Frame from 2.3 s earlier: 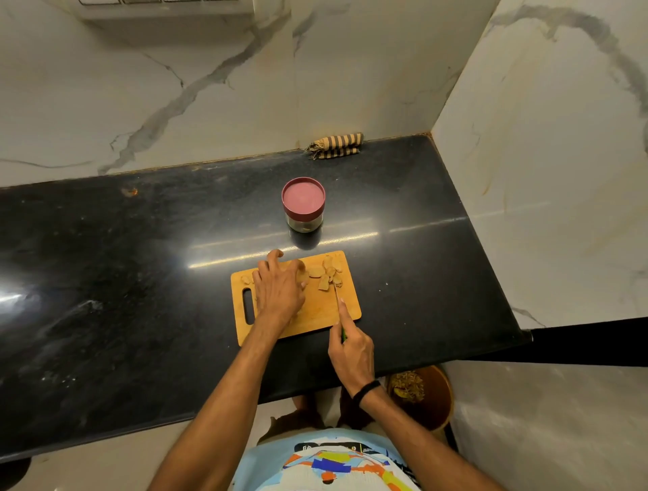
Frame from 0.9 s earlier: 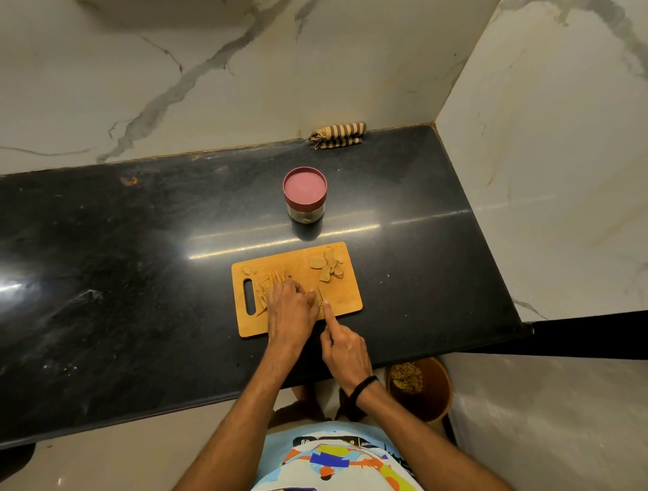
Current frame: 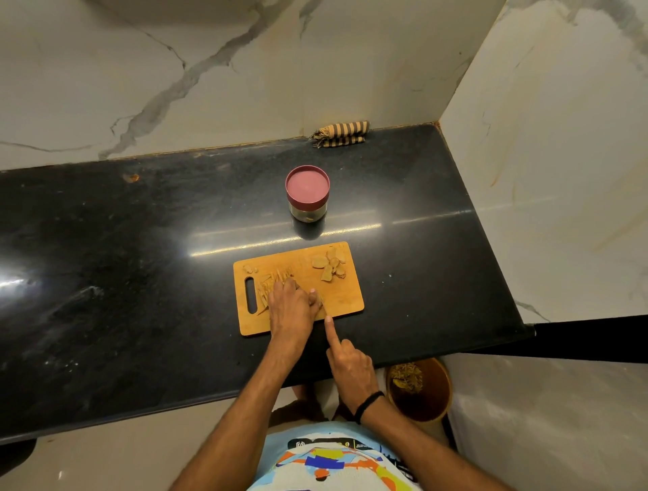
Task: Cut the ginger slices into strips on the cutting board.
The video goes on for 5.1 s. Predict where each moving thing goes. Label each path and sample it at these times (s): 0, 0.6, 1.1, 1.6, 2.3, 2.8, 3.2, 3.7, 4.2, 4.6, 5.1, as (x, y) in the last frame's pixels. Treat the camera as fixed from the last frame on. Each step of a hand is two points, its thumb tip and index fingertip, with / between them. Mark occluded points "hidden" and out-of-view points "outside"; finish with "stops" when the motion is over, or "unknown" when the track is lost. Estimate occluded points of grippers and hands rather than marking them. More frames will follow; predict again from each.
small knife with green handle: (328, 318) (333, 314) (326, 317) (325, 311) (324, 306) (327, 307) (322, 305) (322, 309) (331, 314) (346, 302) (318, 303)
left hand: (314, 291)/(305, 301) (315, 296)/(311, 291) (313, 293)/(307, 295) (314, 293)/(310, 293) (316, 301)/(310, 293) (316, 299)/(310, 294) (313, 297)/(310, 298) (312, 293)/(304, 306) (314, 294)/(302, 296) (298, 297)/(289, 281) (279, 296)/(272, 283)
right hand: (329, 360)/(333, 321) (331, 347)/(337, 310) (328, 356)/(329, 316) (331, 345)/(328, 311) (327, 338)/(327, 303) (331, 338)/(329, 305) (325, 333)/(328, 299) (325, 347)/(328, 308) (334, 348)/(335, 314) (340, 334)/(351, 301) (312, 339)/(322, 303)

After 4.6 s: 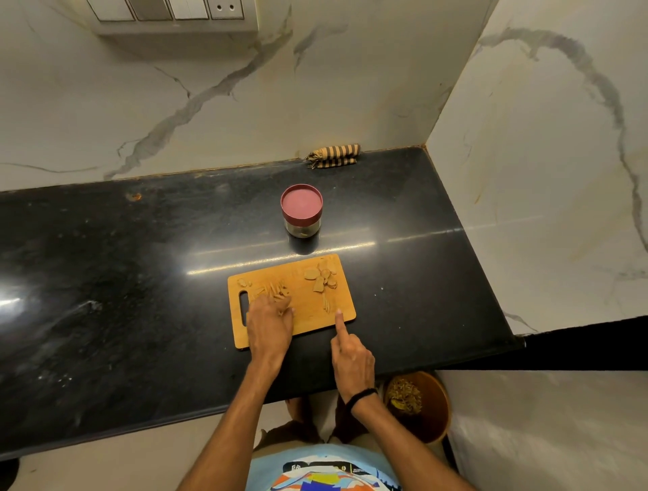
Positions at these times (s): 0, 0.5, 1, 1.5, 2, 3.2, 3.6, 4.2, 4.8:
small knife with green handle: (339, 315) (312, 316) (337, 297) (341, 302) (334, 307) (322, 320) (327, 321) (318, 314) (323, 330)
broad ginger slice: (310, 274) (310, 274) (310, 273) (309, 287) (308, 301) (313, 313) stops
left hand: (292, 310)/(284, 294) (274, 308)/(267, 296) (309, 277)/(306, 261) (302, 292)/(298, 290) (309, 306)/(294, 291) (310, 300)/(303, 303) (313, 307)/(307, 299) (312, 305)/(306, 302) (315, 311)/(306, 304)
right hand: (333, 346)/(344, 314) (306, 351)/(315, 316) (332, 320)/(341, 293) (335, 325)/(343, 298) (331, 332)/(337, 303) (319, 361)/(324, 322) (325, 355)/(332, 317) (316, 347)/(322, 310) (324, 367)/(327, 329)

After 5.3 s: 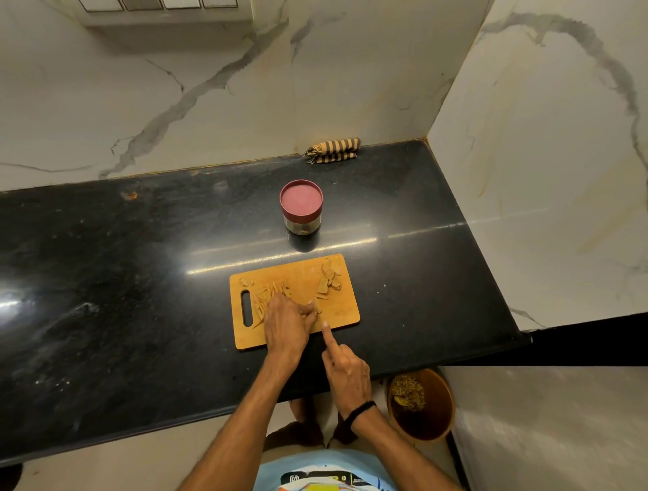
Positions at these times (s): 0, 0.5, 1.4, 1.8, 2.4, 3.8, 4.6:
small knife with green handle: (325, 325) (326, 325) (331, 329) (318, 311) (325, 327) (332, 319) (328, 314)
left hand: (314, 307)/(306, 299) (312, 307)/(308, 302) (314, 309)/(308, 308) (315, 311)/(313, 312) (312, 313)/(307, 308) (313, 310)/(304, 301) (308, 312)/(303, 315)
right hand: (326, 359)/(328, 321) (329, 359)/(330, 321) (332, 361)/(333, 325) (323, 338)/(324, 304) (328, 356)/(329, 319) (331, 351)/(335, 316) (327, 341)/(331, 309)

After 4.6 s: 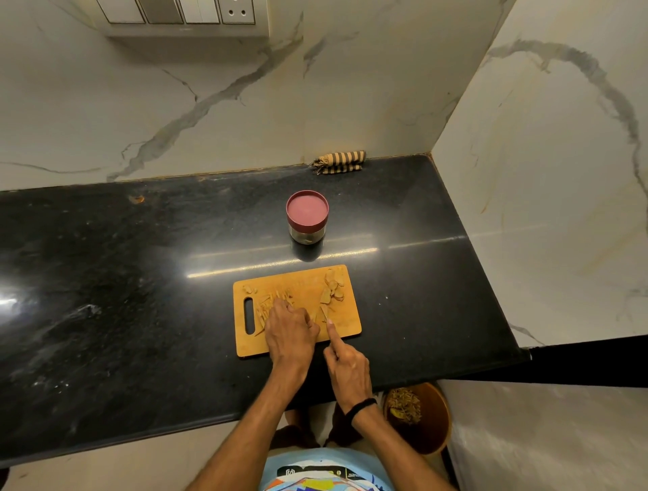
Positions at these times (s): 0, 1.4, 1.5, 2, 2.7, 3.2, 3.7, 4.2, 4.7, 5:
small knife with green handle: (330, 324) (318, 328) (317, 327) (319, 331) (324, 331) (324, 329) (328, 326) (317, 332) (338, 323) (339, 320)
left hand: (310, 321)/(305, 324) (310, 318)/(306, 314) (311, 318)/(307, 314) (312, 318)/(307, 319) (316, 317)/(309, 311) (299, 318)/(295, 319) (306, 309)/(302, 299) (306, 306)/(304, 298) (310, 320)/(307, 311) (311, 322)/(307, 318)
right hand: (328, 352)/(333, 319) (317, 357)/(324, 324) (317, 357)/(323, 322) (317, 373)/(322, 333) (317, 370)/(328, 327) (318, 367)/(328, 328) (322, 362)/(331, 324) (319, 357)/(323, 326) (333, 346)/(341, 318) (334, 342)/(344, 315)

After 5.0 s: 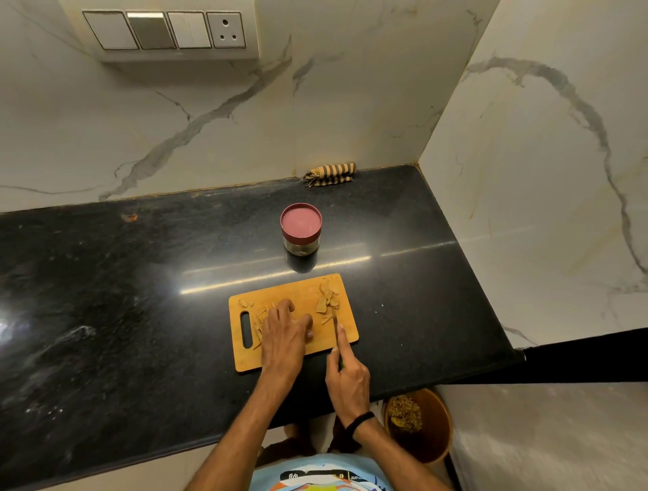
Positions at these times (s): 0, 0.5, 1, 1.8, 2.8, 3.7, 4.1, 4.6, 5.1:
small knife with green handle: (337, 330) (333, 329) (330, 323) (320, 315) (339, 307) (333, 329) (327, 334) (312, 333) (324, 331)
ginger slice: (321, 306) (321, 306) (321, 306) (321, 306) (321, 306) (307, 299) (292, 294) (265, 297) (292, 305)
left hand: (309, 333)/(305, 330) (305, 336)/(302, 331) (294, 320)/(296, 315) (305, 319)/(309, 322) (262, 312)/(263, 311) (310, 309)/(302, 294) (296, 297)/(290, 295) (268, 297)/(262, 296) (294, 303)/(288, 300)
right hand: (333, 352)/(342, 325) (330, 351)/(338, 322) (323, 332)/(320, 330) (309, 321)/(309, 331) (333, 314)/(327, 324) (327, 338)/(319, 341) (321, 341)/(326, 326) (304, 369)/(313, 332) (316, 352)/(326, 325)

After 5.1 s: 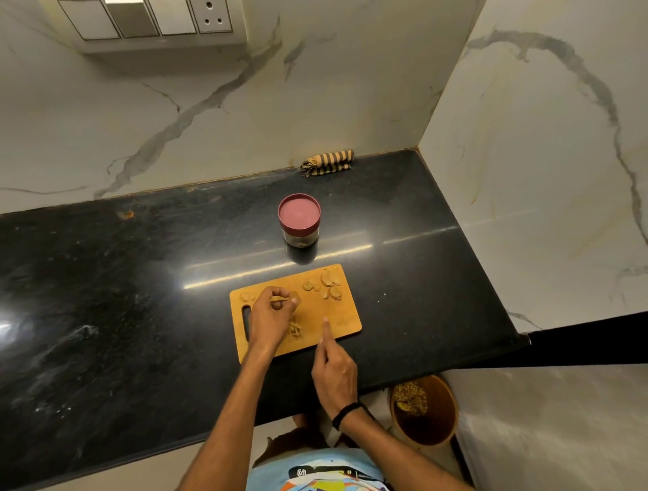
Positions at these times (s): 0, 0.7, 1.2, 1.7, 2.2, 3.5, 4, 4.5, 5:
ginger slice: (293, 298) (311, 312) (311, 314) stops
left hand: (295, 296)/(289, 293) (313, 318)/(303, 300) (310, 321)/(304, 301) (308, 311)/(303, 309) (311, 317)/(301, 303) (308, 312)/(301, 306) (309, 313)/(299, 307) stops
right hand: (319, 343)/(328, 317) (327, 333)/(331, 308) (324, 343)/(325, 314) (330, 368)/(326, 327) (331, 361)/(328, 325) (329, 366)/(325, 330) (334, 363)/(331, 331) (333, 365)/(328, 332) (330, 348)/(334, 321)

